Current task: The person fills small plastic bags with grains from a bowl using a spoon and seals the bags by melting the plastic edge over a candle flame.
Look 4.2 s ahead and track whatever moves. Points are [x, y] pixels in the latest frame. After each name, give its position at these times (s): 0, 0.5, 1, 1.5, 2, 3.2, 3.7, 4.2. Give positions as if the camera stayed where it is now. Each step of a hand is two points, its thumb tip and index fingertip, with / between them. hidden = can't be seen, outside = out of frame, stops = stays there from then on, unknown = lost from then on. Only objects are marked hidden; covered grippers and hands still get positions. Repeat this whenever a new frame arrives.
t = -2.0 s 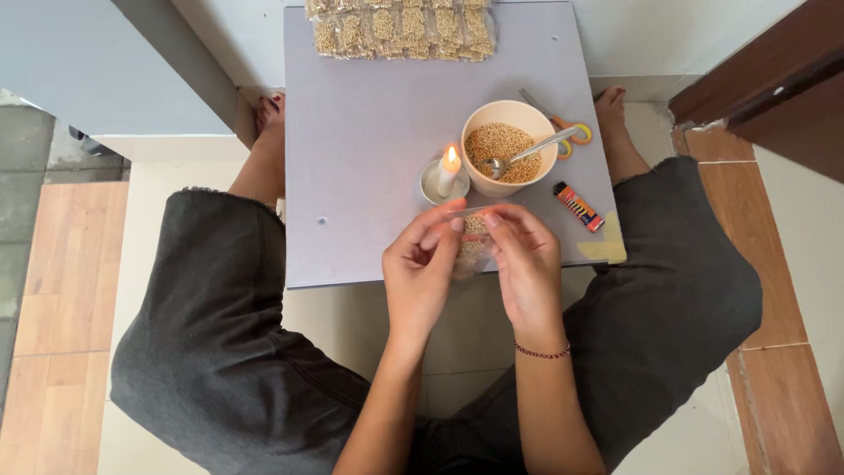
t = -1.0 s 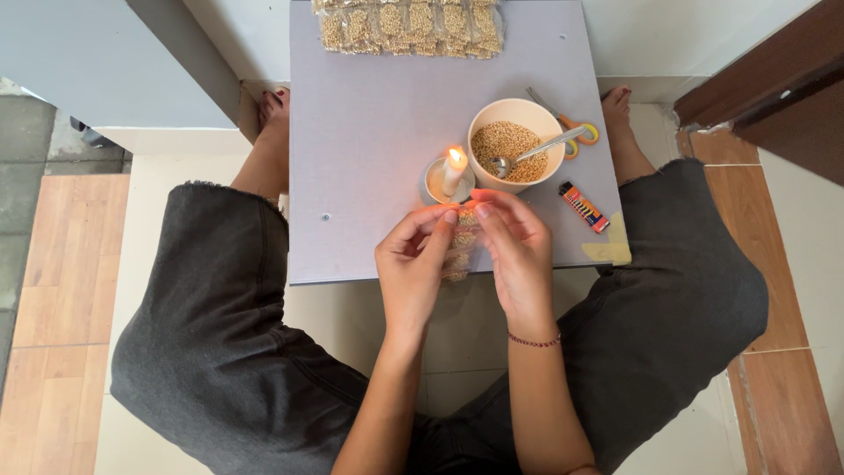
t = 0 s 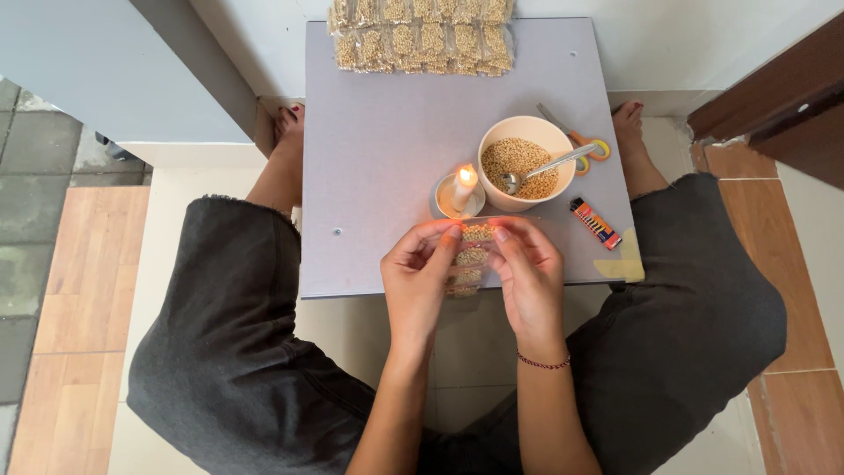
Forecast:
clear plastic strip of grain packets: [471, 256] [458, 253] [446, 248] [444, 242] [441, 239] [446, 236] [454, 233] [460, 232]
left hand: [467, 228]/[463, 219] [447, 225]/[445, 217] [434, 215]/[431, 205] [430, 210]/[427, 198] [420, 204]/[417, 194] [425, 201]/[422, 193] [433, 199]/[430, 192] [445, 195]/[441, 187]
right hand: [498, 229]/[495, 218] [481, 218]/[480, 213] [457, 209]/[458, 204] [464, 204]/[463, 202] [456, 197]/[456, 199] [462, 193]/[462, 196] [473, 193]/[473, 194] [483, 192]/[480, 193]

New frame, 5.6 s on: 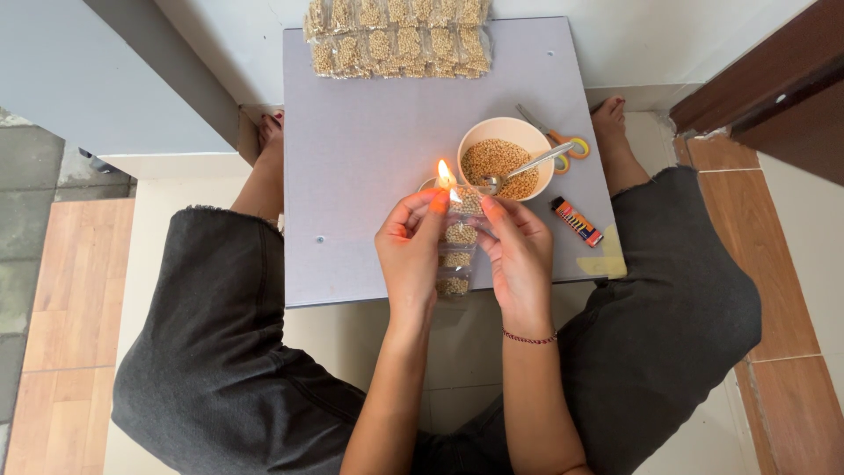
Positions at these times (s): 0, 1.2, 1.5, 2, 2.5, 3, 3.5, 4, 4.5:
clear plastic strip of grain packets: [459, 237] [463, 254] [465, 256] [465, 257] [465, 258] [472, 259] [465, 262] [468, 262] [455, 264]
left hand: [447, 196]/[442, 193] [455, 221]/[451, 214] [452, 230]/[439, 204] [455, 228]/[453, 220] [456, 231]/[452, 221] [472, 247]/[458, 216] [452, 231]/[450, 225] [459, 235]/[453, 223] [440, 233]/[440, 226]
right hand: [487, 201]/[483, 199] [490, 225]/[489, 221] [490, 226]/[491, 222] [490, 226]/[490, 223] [491, 227]/[490, 223] [501, 222]/[497, 224] [489, 227]/[491, 212] [498, 222]/[496, 221] [482, 226]/[480, 221]

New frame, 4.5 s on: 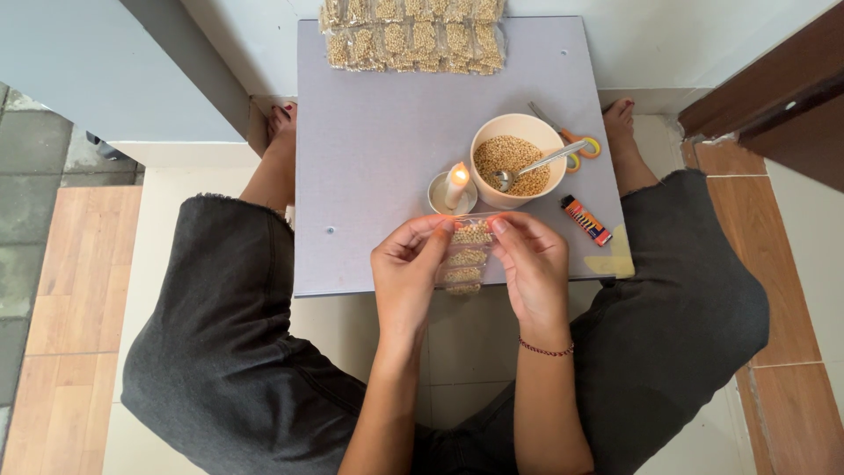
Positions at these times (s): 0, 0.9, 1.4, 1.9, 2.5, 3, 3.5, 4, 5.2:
clear plastic strip of grain packets: [467, 256] [437, 250] [437, 249] [439, 249] [438, 242] [442, 239] [450, 239] [458, 238] [463, 238]
left hand: [453, 225]/[453, 218] [416, 214]/[417, 208] [417, 217]/[418, 210] [421, 217]/[421, 211] [413, 205]/[414, 201] [418, 203]/[419, 198] [429, 198]/[429, 195] [440, 195]/[440, 191] [444, 194]/[445, 189]
right hand: [495, 219]/[493, 215] [463, 209]/[459, 205] [467, 205]/[461, 205] [462, 208]/[461, 205] [453, 193]/[453, 199] [456, 186]/[454, 192] [470, 188]/[468, 190] [485, 190]/[485, 192] [485, 186]/[486, 190]

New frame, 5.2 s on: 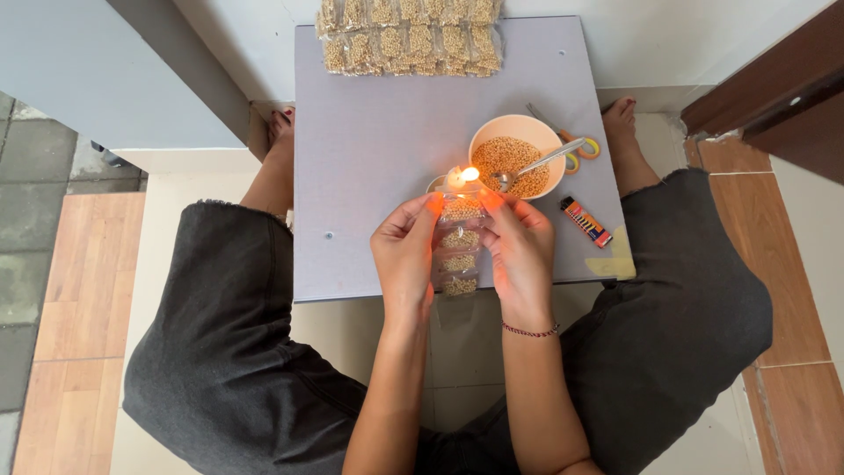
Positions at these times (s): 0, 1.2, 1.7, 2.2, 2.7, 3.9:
clear plastic strip of grain packets: [460, 241] [474, 239] [478, 247] [478, 255] [482, 259] [481, 271]
left hand: [440, 198]/[442, 193] [462, 193]/[462, 191] [469, 206]/[468, 201] [475, 231]/[461, 215] [481, 237]/[481, 211] [467, 245]/[475, 234]
right hand: [482, 189]/[483, 193] [506, 196]/[505, 198] [512, 208]/[511, 208] [512, 219]/[507, 221] [514, 217]/[504, 222] [610, 439]/[607, 414]

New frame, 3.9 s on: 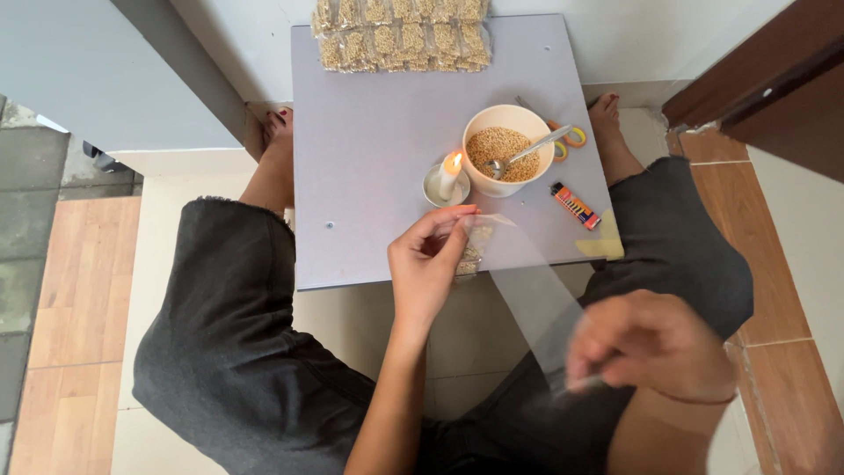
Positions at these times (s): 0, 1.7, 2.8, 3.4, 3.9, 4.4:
clear plastic strip of grain packets: [480, 241] [577, 189] [561, 185] [550, 212] [532, 250] [548, 177]
left hand: [465, 221]/[473, 211] [537, 313]/[569, 257] [536, 282]/[553, 245] [534, 268]/[549, 251] [533, 258]/[552, 267] [534, 262]/[555, 247]
right hand: [604, 383]/[601, 361] [742, 25]/[746, 28] unknown

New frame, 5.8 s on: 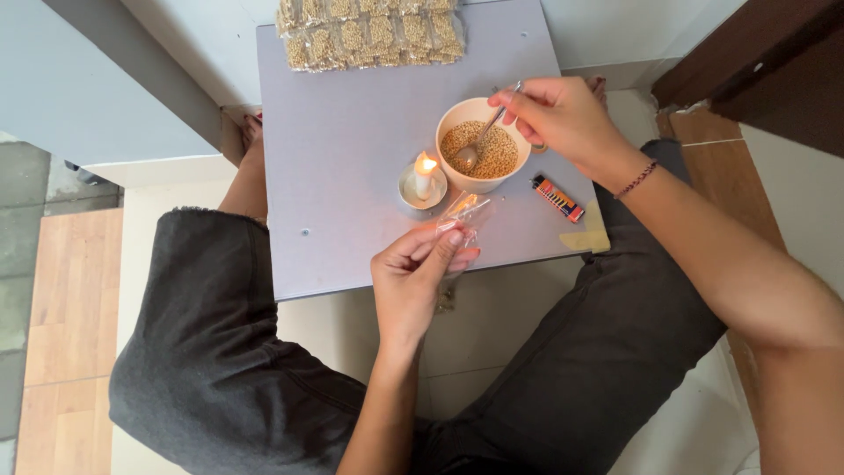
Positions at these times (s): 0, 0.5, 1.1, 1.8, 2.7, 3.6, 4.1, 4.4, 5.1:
clear plastic strip of grain packets: [455, 237] [463, 240] [474, 240] [464, 239] [463, 242] [445, 248] [458, 251] [468, 262] [487, 249]
metal spoon: [489, 125] [500, 125] [508, 111] [517, 111] [497, 143] [533, 87] [491, 139] stops
left hand: [455, 238]/[456, 228] [458, 228]/[468, 217] [467, 227]/[475, 223] [458, 221]/[465, 214] [457, 222]/[469, 222] [433, 217]/[461, 209] [442, 245]/[466, 241] [467, 261]/[489, 249] [498, 261]/[511, 251]
right hand: [502, 96]/[492, 116] [509, 96]/[501, 117] [530, 80]/[522, 94] [536, 73]/[526, 92] [508, 105]/[501, 126] [582, 35]/[567, 52] [531, 106]/[537, 101] [454, 330]/[439, 275] [495, 221]/[480, 221]

